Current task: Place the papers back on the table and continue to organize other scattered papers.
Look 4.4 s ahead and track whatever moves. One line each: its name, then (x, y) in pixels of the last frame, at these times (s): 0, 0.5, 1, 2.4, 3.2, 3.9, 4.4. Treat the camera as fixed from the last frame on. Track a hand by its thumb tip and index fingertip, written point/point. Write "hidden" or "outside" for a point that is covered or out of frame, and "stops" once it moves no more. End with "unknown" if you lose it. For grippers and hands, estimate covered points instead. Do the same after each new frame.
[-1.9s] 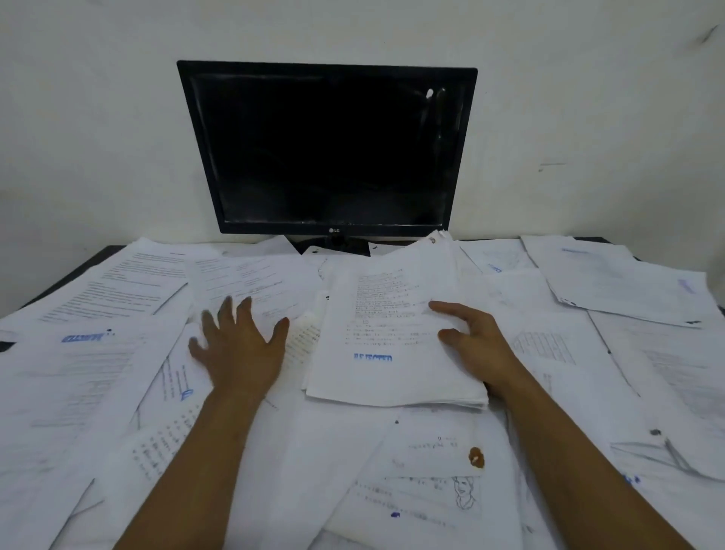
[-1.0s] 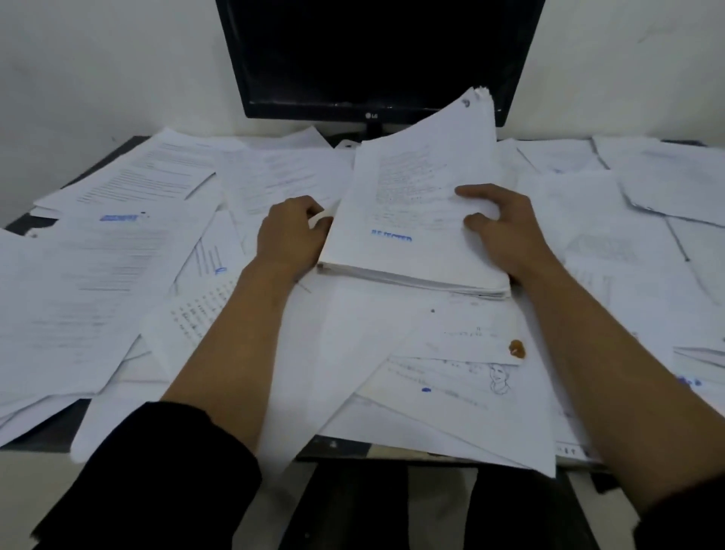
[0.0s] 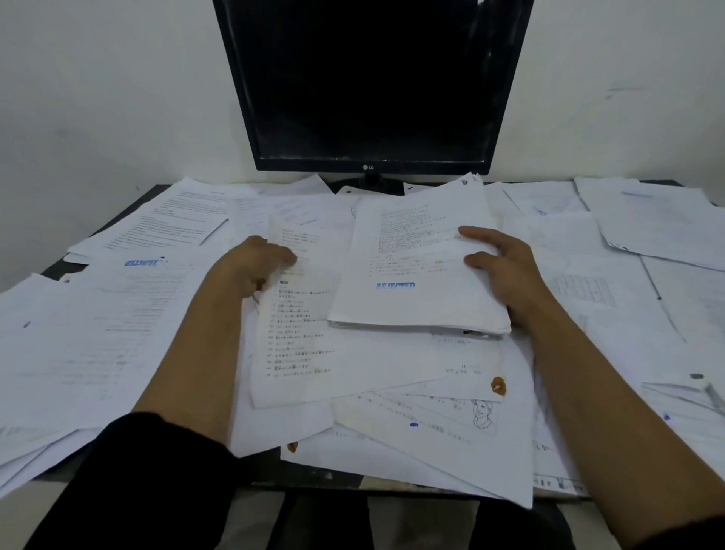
stack of papers stamped REJECTED: (419, 259) (402, 280) (379, 293) (440, 253) (433, 247) (465, 242) (473, 244)
sheet with handwritten list: (319, 320) (299, 296) (290, 332) hidden hidden hidden hidden
sheet with brown stain: (464, 361) (464, 361) (464, 361) (464, 361) (413, 338) (423, 337) (423, 337)
left hand: (295, 256)/(289, 261) (285, 235)/(299, 240) (308, 234)/(325, 236) (339, 261)/(336, 249) (355, 266)/(346, 249) (358, 287)/(352, 263) (375, 300)/(358, 261)
right hand: (468, 260)/(459, 230) (445, 268)/(429, 241) (422, 281)/(412, 243) (475, 254)/(487, 245) (467, 269)/(471, 238) (515, 263)/(514, 239) (527, 269)/(516, 248)

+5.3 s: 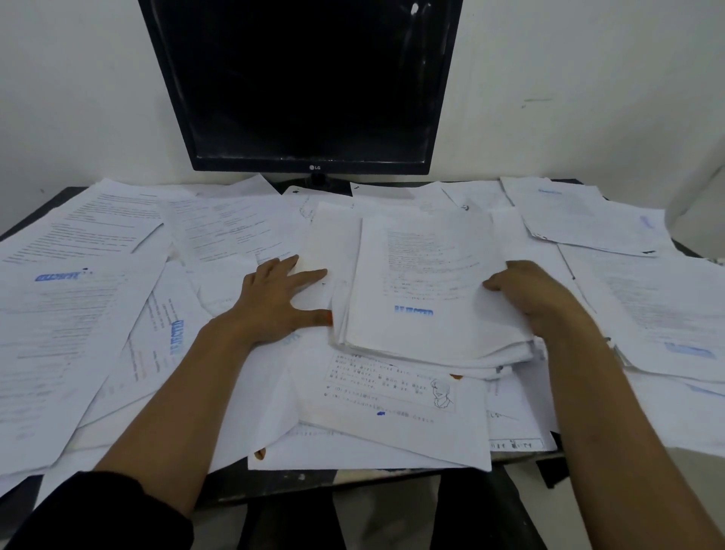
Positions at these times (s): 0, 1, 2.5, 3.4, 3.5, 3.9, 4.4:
stack of papers stamped REJECTED: (431, 286) (428, 254) (390, 233) (416, 248) (410, 246) (373, 259) (329, 258)
sheet with brown stain: (334, 284) (339, 249) hidden hidden hidden hidden hidden
printed sheet with blue stamp at top: (54, 352) (54, 352) (54, 352) (54, 352) (54, 352) (68, 319) (49, 308)
left hand: (335, 317)/(326, 269) (316, 282)/(318, 274) (328, 260)/(328, 265) (263, 273)/(214, 262) (262, 265)/(226, 255) (237, 276)/(195, 266) (171, 257)/(151, 240)
right hand: (478, 281)/(485, 273) (486, 274)/(482, 258) (404, 251)/(439, 224) (456, 274)/(462, 241) (454, 275)/(457, 240) (436, 281)/(429, 240) (402, 276)/(391, 234)

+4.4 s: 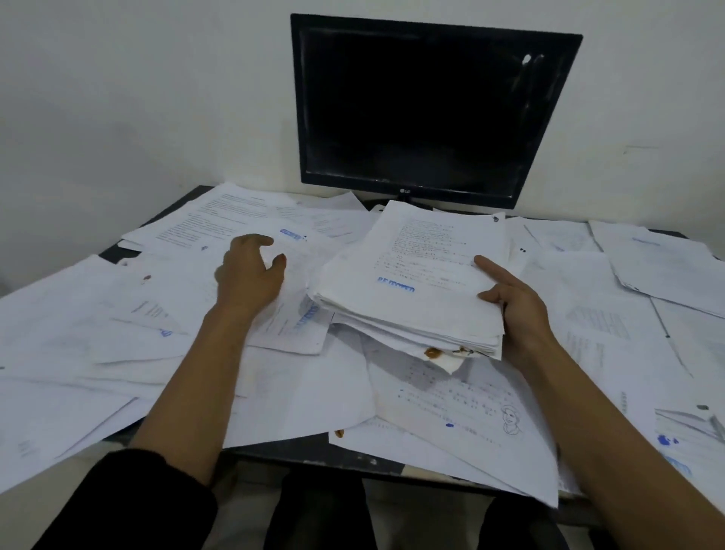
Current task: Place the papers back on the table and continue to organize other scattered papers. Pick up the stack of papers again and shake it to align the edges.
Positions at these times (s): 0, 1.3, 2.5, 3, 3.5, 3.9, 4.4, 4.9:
stack of papers stamped REJECTED: (413, 274) (328, 278) (321, 279) (327, 277) (339, 295) (343, 295) (356, 269) (437, 215)
printed sheet with blue stamp at top: (221, 278) (266, 243) hidden hidden hidden hidden hidden hidden
left hand: (281, 253)/(267, 237) (262, 263)/(226, 261) (293, 273)/(297, 249) (299, 263)/(302, 238) (319, 261)/(316, 239) (321, 255)/(322, 246) (317, 239)/(317, 232) (399, 197)/(372, 170)
right hand: (482, 301)/(475, 261) (374, 293)/(370, 276) (418, 281)/(436, 255) (426, 285)/(429, 252) (455, 260)/(465, 247) (467, 242)/(453, 258) (397, 281)/(401, 261) (491, 237)/(494, 217)

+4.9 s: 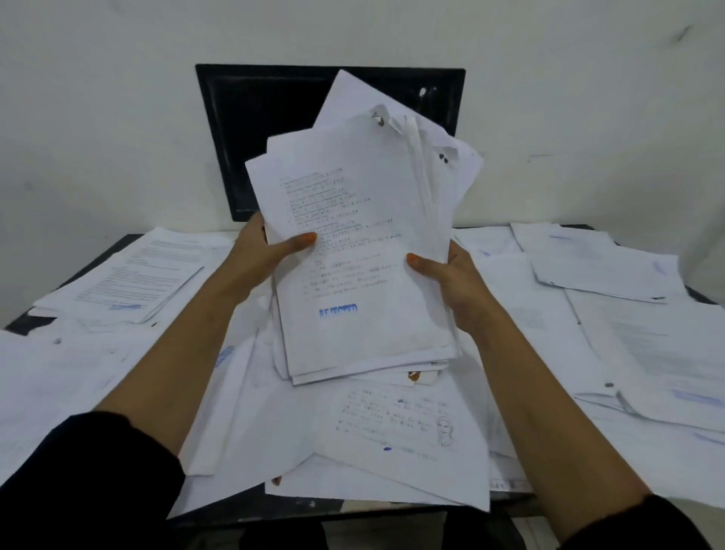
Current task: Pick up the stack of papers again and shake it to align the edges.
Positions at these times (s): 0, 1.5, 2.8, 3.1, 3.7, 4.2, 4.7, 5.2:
stack of papers stamped REJECTED: (357, 244) (488, 233) (508, 196) (506, 228) (512, 234) (514, 236) (518, 233) (522, 237)
left hand: (315, 232)/(291, 207) (443, 186)/(429, 173) (457, 182)/(446, 167) (463, 231)/(450, 220) (465, 211)/(442, 189) (490, 149)/(454, 124) (562, 132)/(537, 42) (692, 187)/(681, 93)
right hand: (408, 259)/(410, 238) (563, 201)/(564, 195) (574, 186)/(578, 175) (557, 223)/(554, 218) (582, 203)/(589, 188) (603, 158)/(611, 140) (595, 160)/(625, 141) (591, 154)/(605, 151)

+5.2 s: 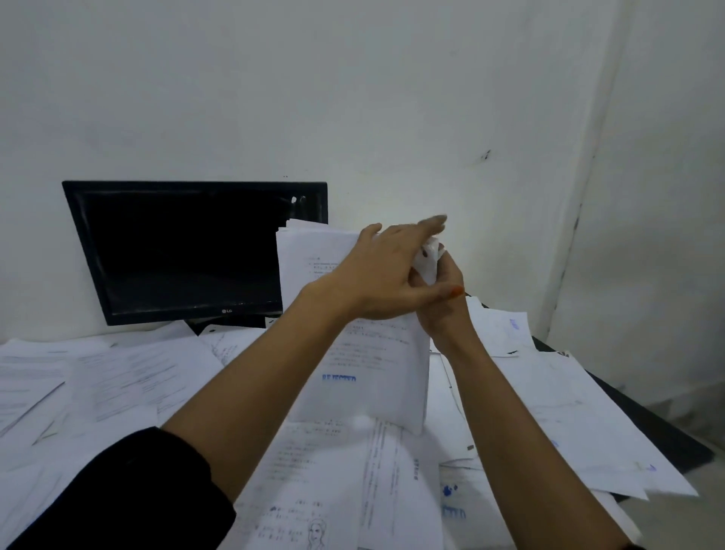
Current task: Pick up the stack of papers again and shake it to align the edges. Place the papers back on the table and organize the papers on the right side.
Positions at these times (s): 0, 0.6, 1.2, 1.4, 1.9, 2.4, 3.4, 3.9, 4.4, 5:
stack of papers stamped REJECTED: (360, 327) (357, 331) (359, 311) (362, 305) (352, 336) (355, 334) (342, 385) (362, 378) (345, 398) (365, 387)
faint-text sheet with blue stamp: (457, 345) (457, 345) (457, 345) (457, 345) (457, 345) (457, 345) (457, 345) (441, 307) (386, 295) (390, 310)
left hand: (457, 282)/(443, 215) (343, 258)/(326, 243) (324, 236)/(320, 215) (326, 249)/(289, 219) (306, 324)/(306, 321) (252, 331)/(307, 339) (310, 382)/(316, 358) (333, 369)/(333, 352) (323, 346)/(336, 349) (332, 374)/(318, 340)
right hand: (403, 256)/(409, 254) (400, 260)/(412, 252) (391, 298)/(392, 289) (403, 291)/(406, 280) (388, 320)/(392, 310) (389, 334)/(394, 319) (402, 364)/(410, 364) (426, 359)/(427, 349) (362, 391)/(355, 380) (386, 347)/(381, 338)

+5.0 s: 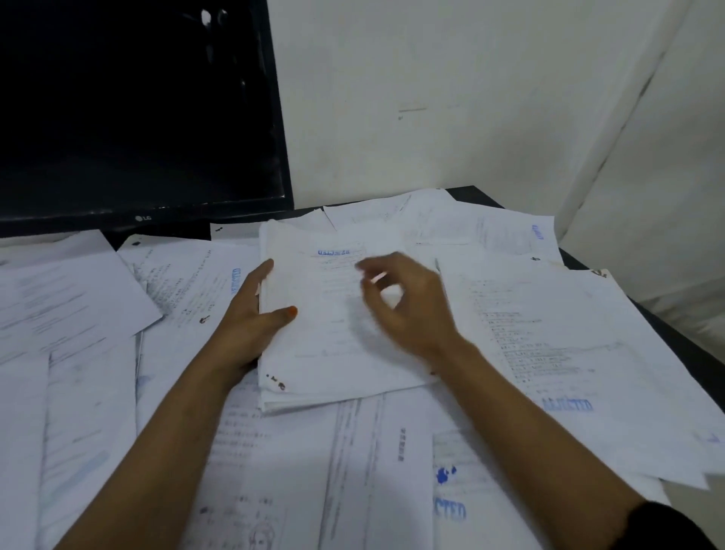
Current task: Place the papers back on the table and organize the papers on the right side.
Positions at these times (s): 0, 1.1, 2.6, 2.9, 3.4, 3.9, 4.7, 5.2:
stack of papers stamped REJECTED: (340, 323) (325, 337) (312, 326) (310, 324) (314, 330) (316, 331) (318, 333) (340, 333)
faint-text sheet with blue stamp: (338, 312) (304, 455) hidden hidden hidden hidden hidden hidden
handwritten sheet stamped REJECTED: (532, 340) (443, 309) (311, 320) (309, 317) (317, 325) (318, 326) (322, 329) (343, 331)
stamped sheet with printed paragraph: hidden hidden (431, 347) (441, 310) (470, 298) (499, 254) (499, 288) (507, 277)
left hand: (295, 308)/(274, 261) (258, 331)/(278, 309) (262, 334)/(256, 299) (257, 331)/(254, 299) (261, 328)/(252, 301) (262, 329)/(238, 282) (262, 327)/(224, 281) (287, 332)/(249, 276)
right hand: (368, 279)/(361, 265) (428, 250)/(417, 240) (434, 308)/(455, 305) (451, 312)/(458, 288) (509, 297)/(513, 295) (530, 305)/(551, 286) (489, 322)/(494, 310) (554, 313)/(594, 328)

